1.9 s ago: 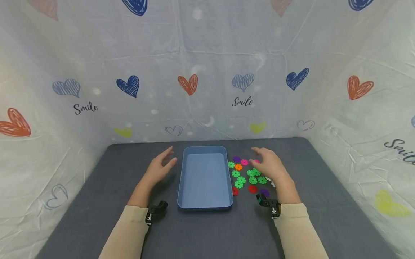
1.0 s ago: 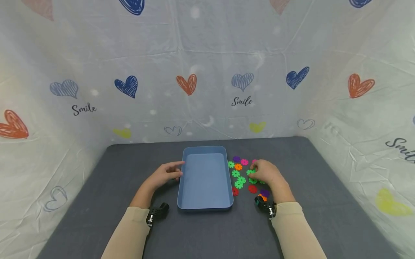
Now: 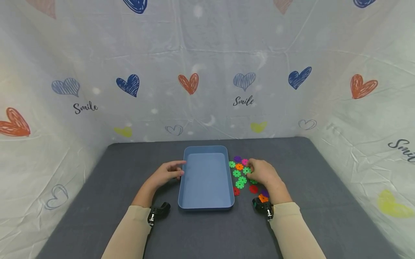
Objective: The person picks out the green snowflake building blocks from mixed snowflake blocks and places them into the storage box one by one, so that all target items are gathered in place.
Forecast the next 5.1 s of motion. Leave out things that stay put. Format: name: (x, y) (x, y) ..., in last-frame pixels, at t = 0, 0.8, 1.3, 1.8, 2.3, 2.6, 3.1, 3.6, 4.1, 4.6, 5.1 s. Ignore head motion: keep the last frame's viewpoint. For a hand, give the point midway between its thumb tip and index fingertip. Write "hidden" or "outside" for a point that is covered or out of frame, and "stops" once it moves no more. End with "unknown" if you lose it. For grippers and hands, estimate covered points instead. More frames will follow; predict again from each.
green snowflake block: (247, 170) (234, 157) (197, 181) (189, 205) stops
green snowflake block: (232, 164) (232, 164) (232, 164) (232, 164) (232, 164) (232, 164) (232, 164) (232, 164) (234, 154) (216, 155) (190, 180)
right hand: (246, 171) (234, 158) (197, 181) (188, 203) (188, 201) (190, 196) (224, 159) (232, 163) (233, 156) (215, 158) (189, 180)

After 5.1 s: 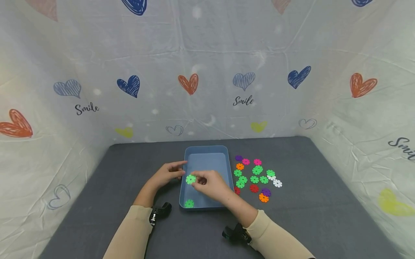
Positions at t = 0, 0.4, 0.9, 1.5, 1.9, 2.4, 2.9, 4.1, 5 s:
green snowflake block: (191, 179) (191, 189) (190, 195) stops
green snowflake block: (270, 173) (270, 173) (270, 173) (270, 173) (270, 173) (270, 173) (270, 173) (254, 151) (197, 163)
right hand: (189, 180) (189, 189) (190, 193) (191, 192) (202, 176) (238, 159) (265, 164) (255, 153) (197, 163)

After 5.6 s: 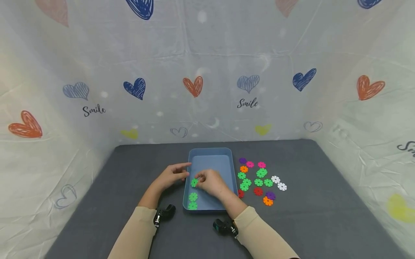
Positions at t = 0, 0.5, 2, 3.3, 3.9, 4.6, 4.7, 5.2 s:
green snowflake block: (261, 173) (261, 173) (261, 173) (223, 153) (198, 163) (196, 177) stops
right hand: (193, 183) (194, 187) (257, 175) (219, 153) (197, 162) (195, 176) stops

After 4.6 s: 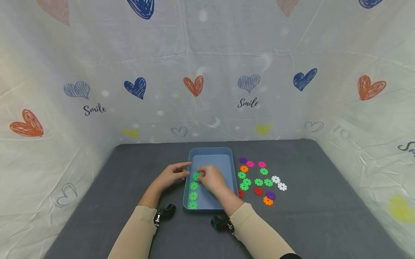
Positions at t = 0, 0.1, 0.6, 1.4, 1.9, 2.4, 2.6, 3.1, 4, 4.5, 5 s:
green snowflake block: (242, 175) (242, 175) (242, 175) (242, 175) (242, 175) (242, 174) (244, 174) (239, 158) (204, 159) (197, 168) (197, 172)
right hand: (195, 175) (196, 175) (195, 175) (215, 158) (238, 173) (240, 177) (242, 176) (237, 156) (203, 158) (195, 169) (197, 169)

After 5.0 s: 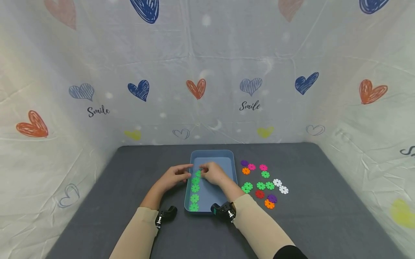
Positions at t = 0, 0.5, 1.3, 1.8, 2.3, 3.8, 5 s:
green snowflake block: (265, 174) (265, 174) (265, 174) (265, 174) (262, 170) (205, 206) (205, 207)
right hand: (198, 171) (198, 168) (253, 160) (265, 174) (261, 168) (205, 205) (247, 187)

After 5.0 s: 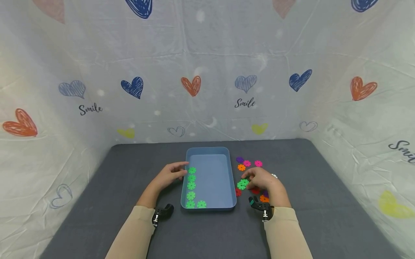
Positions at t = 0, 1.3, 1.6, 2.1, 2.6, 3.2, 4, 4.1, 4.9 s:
green snowflake block: (244, 182) (208, 175) (203, 187) (202, 194) stops
green snowflake block: (241, 186) (241, 186) (241, 186) (241, 186) (241, 185) (241, 185) (238, 166) (234, 164) (204, 180)
right hand: (243, 184) (205, 176) (199, 189) (199, 195) (214, 174) (239, 186) (236, 165) (233, 162) (204, 179)

